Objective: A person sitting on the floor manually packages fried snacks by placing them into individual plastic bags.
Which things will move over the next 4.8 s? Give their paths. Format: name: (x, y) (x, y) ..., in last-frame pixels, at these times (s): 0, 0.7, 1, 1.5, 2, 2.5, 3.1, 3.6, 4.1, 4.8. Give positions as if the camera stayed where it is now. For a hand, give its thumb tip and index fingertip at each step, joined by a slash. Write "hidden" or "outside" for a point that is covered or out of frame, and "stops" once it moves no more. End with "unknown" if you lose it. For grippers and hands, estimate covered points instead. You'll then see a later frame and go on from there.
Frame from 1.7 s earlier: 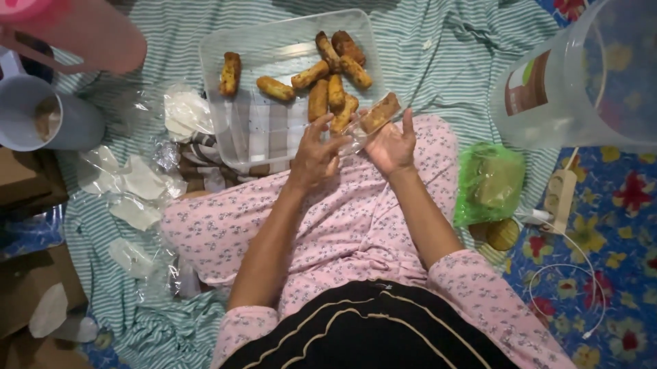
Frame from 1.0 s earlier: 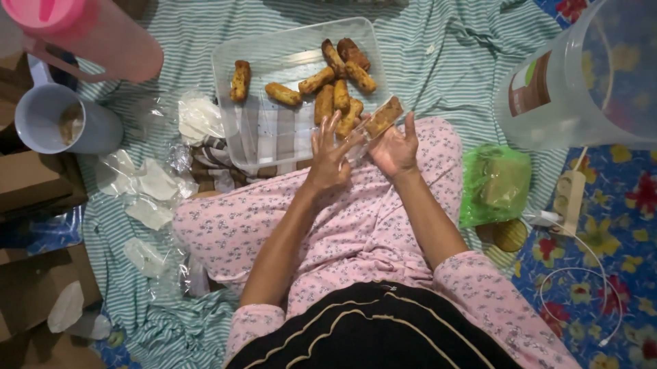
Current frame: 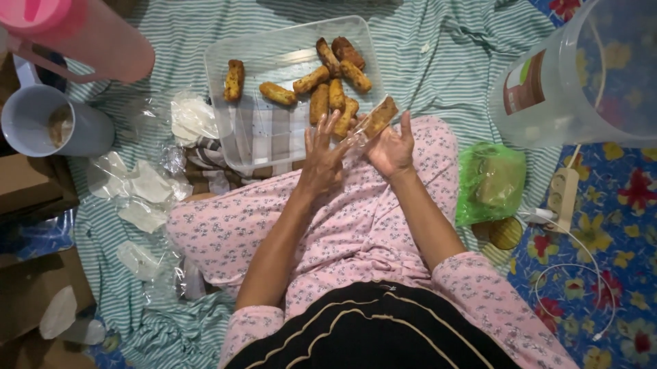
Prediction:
left hand: (338, 159)/(363, 134) (338, 156)/(363, 131) (337, 155)/(360, 133) (339, 156)/(359, 133) (341, 161)/(365, 137) (346, 164)/(368, 141) (337, 164)/(362, 144) (347, 163)/(365, 139) (338, 159)/(365, 134) (360, 168)/(359, 145)
right hand: (409, 110)/(368, 107) (375, 124)/(366, 118) stops

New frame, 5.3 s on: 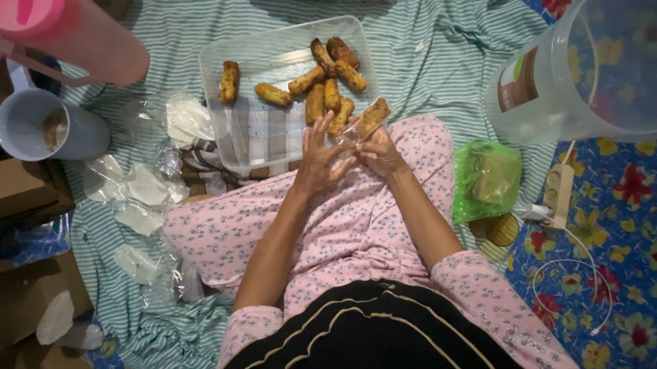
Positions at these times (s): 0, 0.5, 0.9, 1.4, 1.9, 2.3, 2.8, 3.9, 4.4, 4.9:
left hand: (357, 159)/(356, 146) (349, 154)/(336, 158) (350, 152)/(349, 130) (351, 152)/(357, 139) (355, 155)/(361, 143) (343, 147)/(340, 143) (343, 151)/(335, 155) (344, 147)/(345, 143) (339, 141)/(341, 135) (347, 154)/(340, 158)
right hand: (356, 149)/(352, 115) (355, 141)/(358, 114) (352, 144)/(355, 120) (352, 140)/(355, 120) (354, 136)/(355, 118) (356, 135)/(356, 117) (360, 133)/(360, 115) (365, 130)/(365, 114) (361, 136)/(359, 117) (359, 137)/(359, 118)

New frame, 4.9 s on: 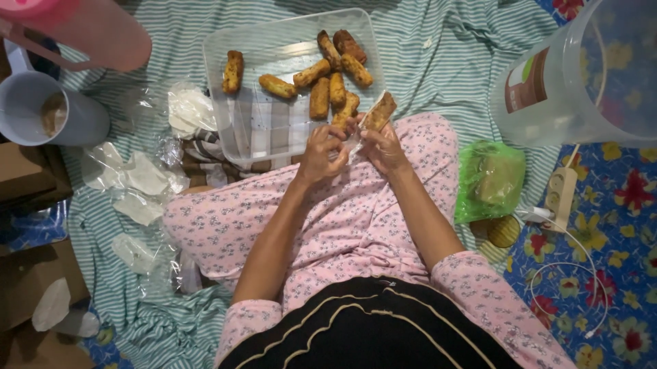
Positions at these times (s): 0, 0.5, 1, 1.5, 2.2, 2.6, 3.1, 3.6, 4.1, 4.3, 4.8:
fried snack in a clear plastic bag: (377, 116) (374, 116) (374, 118) (375, 116) (343, 141) (342, 147) stops
left hand: (348, 150)/(341, 154) (349, 150)/(343, 152) (352, 151)/(345, 152) (349, 156)/(344, 141) (326, 131)/(327, 119) (328, 138)/(333, 127) (334, 144)/(338, 127) (334, 139)/(330, 129) (332, 143)/(333, 131) (333, 143)/(337, 129) (329, 141)/(329, 132)
right hand: (362, 133)/(361, 113) (360, 134)/(360, 114) (360, 136)/(356, 117) (360, 138)/(360, 117) (344, 172)/(333, 136) stops

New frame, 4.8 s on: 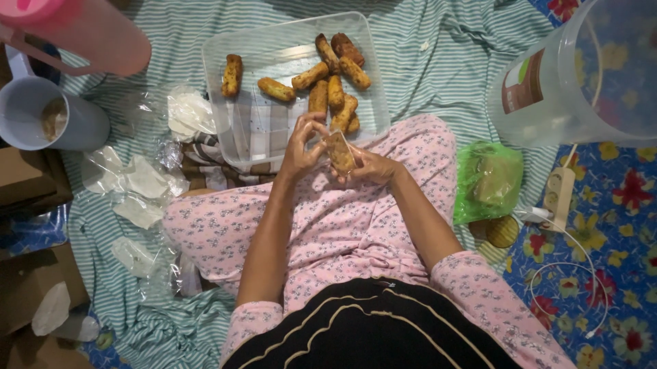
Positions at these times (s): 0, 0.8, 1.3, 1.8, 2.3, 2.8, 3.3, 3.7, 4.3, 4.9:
fried snack in a clear plastic bag: (340, 152) (339, 152) (341, 152) (341, 152) (339, 159) (335, 167) (334, 166) (335, 166) (336, 166) (338, 155)
left hand: (327, 142)/(327, 134) (323, 136)/(330, 134) (322, 137)/(324, 135) (316, 135)/(318, 131) (313, 135)/(316, 132) (324, 148)/(329, 136) (321, 139)/(326, 133) (325, 141)/(326, 138) (321, 136)/(323, 134) (316, 141)/(329, 136)
right hand: (347, 175)/(329, 138) (348, 178)/(327, 140) (350, 175)/(330, 140) (351, 176)/(332, 145) (351, 184)/(328, 156) (354, 191)/(328, 163) (353, 191)/(326, 162) (353, 190)/(326, 161) (352, 188)/(328, 159) (350, 180)/(331, 149)

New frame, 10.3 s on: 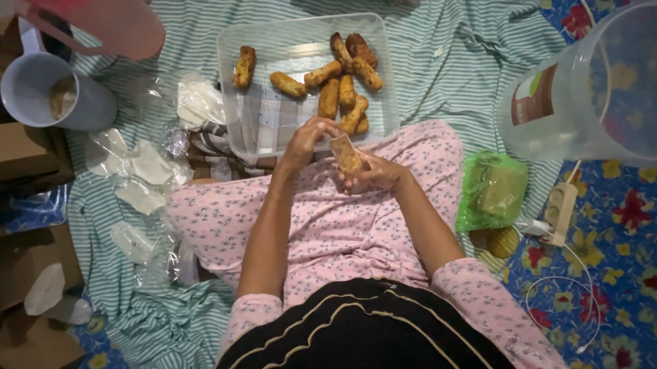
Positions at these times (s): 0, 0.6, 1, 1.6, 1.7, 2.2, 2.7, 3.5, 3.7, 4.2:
fried snack in a clear plastic bag: (346, 155) (346, 153) (346, 152) (347, 152) (347, 151) (346, 153) (347, 154) (347, 153) (348, 152) (364, 130)
left hand: (323, 124)/(338, 136) (321, 122)/(336, 135) (322, 122)/(336, 136) (322, 121)/(340, 132) (324, 122)/(340, 134) (324, 122)/(337, 135) (324, 121)/(336, 134) (325, 121)/(340, 134) (323, 119)/(337, 134) (317, 113)/(325, 122)
right hand: (358, 174)/(337, 146) (357, 174)/(338, 146) (357, 173)/(338, 146) (356, 175)/(340, 145) (357, 173)/(341, 144) (356, 173)/(338, 144) (355, 178)/(339, 146) (358, 174)/(340, 145) (356, 174)/(339, 146) (355, 157)/(350, 131)

